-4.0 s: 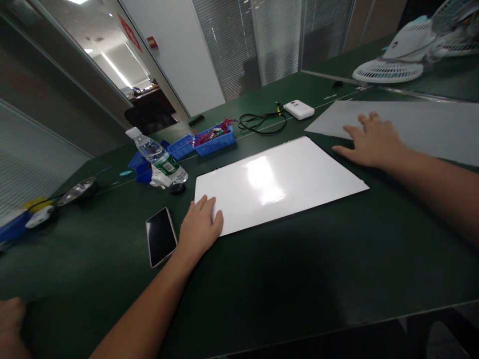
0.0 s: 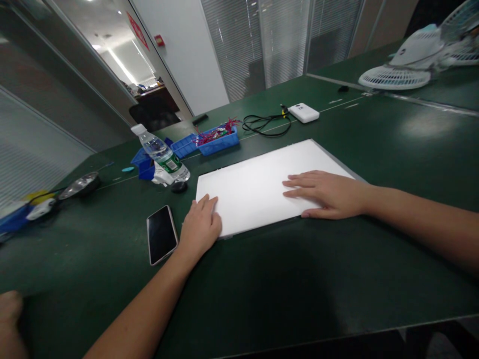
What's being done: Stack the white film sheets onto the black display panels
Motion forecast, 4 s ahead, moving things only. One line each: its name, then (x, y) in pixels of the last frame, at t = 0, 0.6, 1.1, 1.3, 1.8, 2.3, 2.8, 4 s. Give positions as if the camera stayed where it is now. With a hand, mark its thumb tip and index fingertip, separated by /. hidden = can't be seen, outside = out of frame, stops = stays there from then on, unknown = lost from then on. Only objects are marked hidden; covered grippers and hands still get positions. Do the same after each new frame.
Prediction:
black display panel: hidden hidden hidden hidden hidden hidden (272, 189) (283, 185)
right hand: (304, 215)/(283, 196) (300, 215)/(280, 196) (299, 217)/(278, 196) (299, 218)/(278, 197) (299, 221)/(277, 197) (311, 176)/(306, 160) (318, 162)/(323, 149) (337, 150)/(324, 142)

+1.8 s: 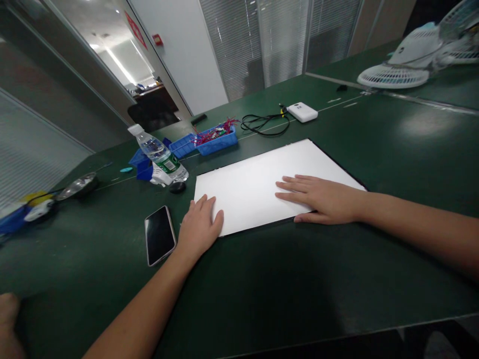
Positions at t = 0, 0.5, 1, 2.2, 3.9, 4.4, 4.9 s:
black display panel: hidden hidden (269, 189) (281, 186) (326, 210) (385, 193) (409, 182)
translucent white film sheet: (270, 184) (270, 185) (270, 185) (281, 182) (329, 205) (387, 183) (424, 152)
left hand: (219, 211)/(213, 199) (220, 212)/(213, 199) (220, 212)/(214, 197) (219, 212)/(213, 198) (259, 232)/(262, 236) (337, 202)/(341, 199) (362, 163)/(363, 166)
right hand: (296, 221)/(274, 197) (309, 176)/(304, 160) (316, 162)/(321, 149) (334, 150)/(322, 142) unknown

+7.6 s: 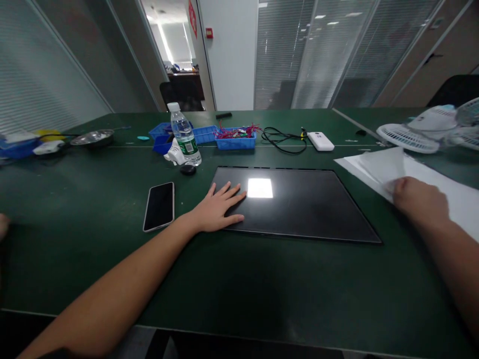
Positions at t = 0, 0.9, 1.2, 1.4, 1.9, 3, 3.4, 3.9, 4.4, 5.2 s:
translucent white film sheet: (415, 184) (295, 190) (291, 196) (281, 192) (281, 193) (279, 198) stops
left hand: (245, 217)/(246, 193) (238, 199)/(236, 187) (235, 204)/(234, 184) (223, 200)/(232, 183) (232, 200)/(230, 188) (228, 198)/(229, 189) stops
right hand: (394, 179)/(398, 188) (287, 230)/(269, 214) (313, 199)/(302, 188) (333, 184)/(331, 184) (344, 179)/(342, 182) (363, 175)/(373, 168) (358, 178)/(366, 176) (337, 184)/(339, 173) (362, 181)/(377, 183) (363, 180)/(372, 182)

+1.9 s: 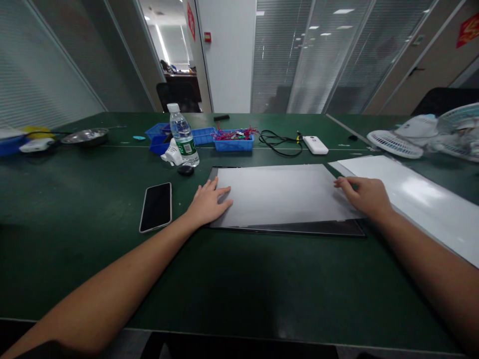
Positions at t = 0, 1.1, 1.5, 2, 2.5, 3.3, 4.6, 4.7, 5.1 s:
glossy white sheet: (419, 196) (419, 196) (419, 196) (419, 196) (419, 196) (418, 201) (342, 199) (317, 196) (318, 196)
right hand: (338, 181)/(337, 185) (356, 177)/(365, 172) (351, 180)/(359, 178) (332, 186)/(333, 176) (355, 183)/(368, 186) (356, 183)/(365, 185) (313, 198)/(306, 182) (296, 211)/(285, 198) (306, 204)/(297, 198)

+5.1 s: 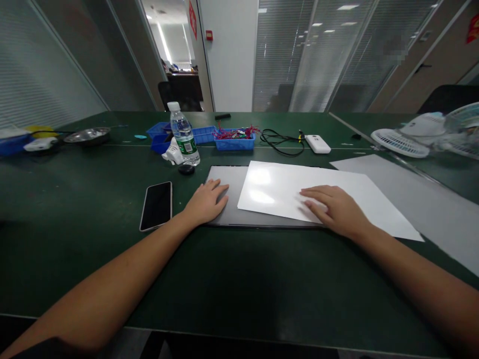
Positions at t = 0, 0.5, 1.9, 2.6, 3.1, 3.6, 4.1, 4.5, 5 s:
glossy white sheet: (320, 195) (291, 198) (274, 196) stops
translucent white film sheet: (424, 199) (424, 199) (424, 199) (424, 199) (424, 199) (424, 199) (414, 198) (412, 197) (410, 198)
right hand: (308, 204)/(298, 197) (307, 208)/(300, 204) (318, 197)/(311, 190) (320, 192)/(320, 186) (319, 195)/(316, 184) (332, 187)/(332, 178) (351, 183)/(366, 180) (351, 182)/(361, 179) (365, 180)/(369, 173)

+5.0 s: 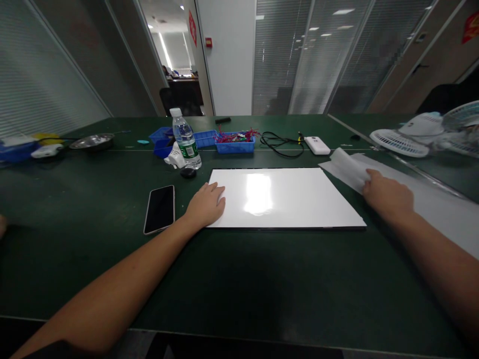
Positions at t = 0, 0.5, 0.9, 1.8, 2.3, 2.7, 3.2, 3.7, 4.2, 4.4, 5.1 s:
translucent white film sheet: (408, 196) (333, 193) (312, 196) (280, 197) (276, 198) stops
right hand: (365, 180)/(368, 173) (319, 200)/(314, 182) (304, 224)/(289, 209) (314, 206)/(305, 202) (320, 199)/(312, 196) (318, 198)/(312, 197) (317, 200)/(311, 199) (317, 201)/(310, 199) (317, 202)/(310, 200) (317, 202)/(310, 199) (354, 185)/(361, 189)

